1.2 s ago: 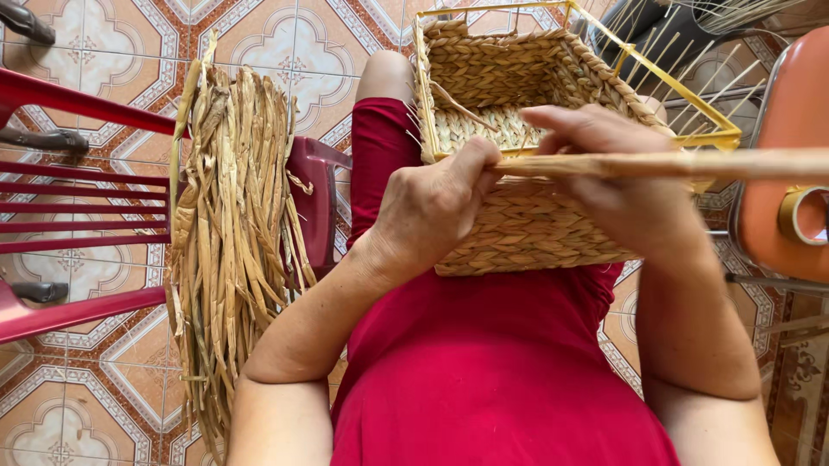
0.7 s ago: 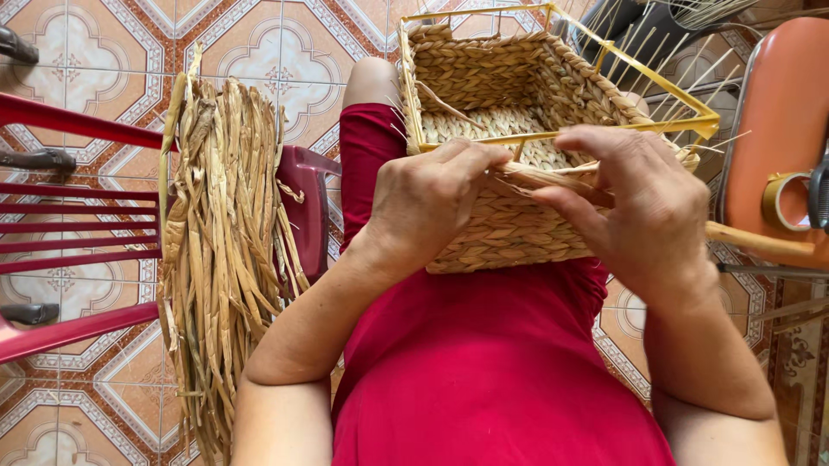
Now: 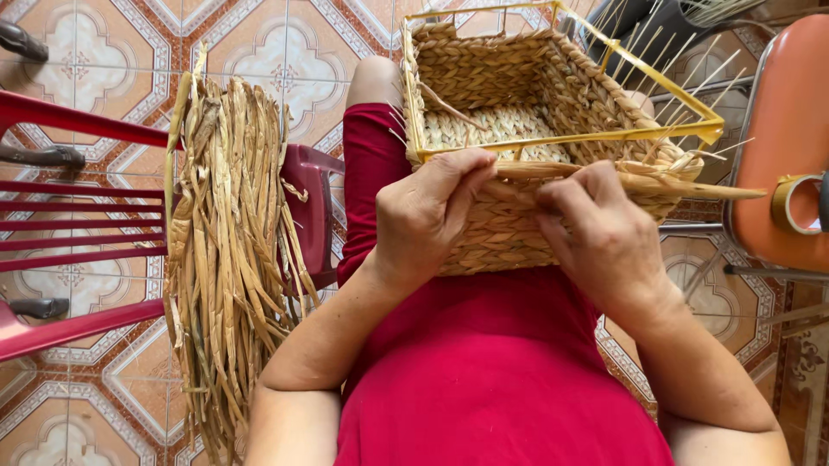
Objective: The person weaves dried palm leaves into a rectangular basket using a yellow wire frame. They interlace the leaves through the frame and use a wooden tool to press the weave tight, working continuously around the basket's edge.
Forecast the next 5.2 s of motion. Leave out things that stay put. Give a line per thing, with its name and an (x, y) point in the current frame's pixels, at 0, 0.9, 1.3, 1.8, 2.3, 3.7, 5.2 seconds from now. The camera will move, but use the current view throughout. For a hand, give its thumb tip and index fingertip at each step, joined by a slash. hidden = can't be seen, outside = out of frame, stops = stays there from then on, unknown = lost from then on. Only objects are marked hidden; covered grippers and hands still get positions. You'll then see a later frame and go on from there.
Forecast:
woven basket with yellow wire frame: (538, 145) (528, 137) (543, 131) (547, 130) (549, 130) (523, 132) (536, 125)
long dried palm leaf strand: (622, 181) (573, 225) (639, 191) (621, 211) (664, 198) (389, 117) (427, 108)
short dried palm leaf strand: hidden hidden (541, 114) (581, 144) (498, 148) (520, 178) (545, 156)
left hand: (489, 170)/(483, 152) (501, 180)/(478, 178) (489, 148)/(472, 115) (556, 124)/(565, 109) (498, 139)/(519, 119) (471, 171)/(484, 149) (471, 158)/(462, 147)
right hand: (536, 208)/(544, 194) (509, 149)/(467, 141) (603, 107)/(587, 99) (617, 99)/(596, 83) (551, 174)/(572, 163) (474, 124)/(455, 94) (505, 159)/(513, 141)

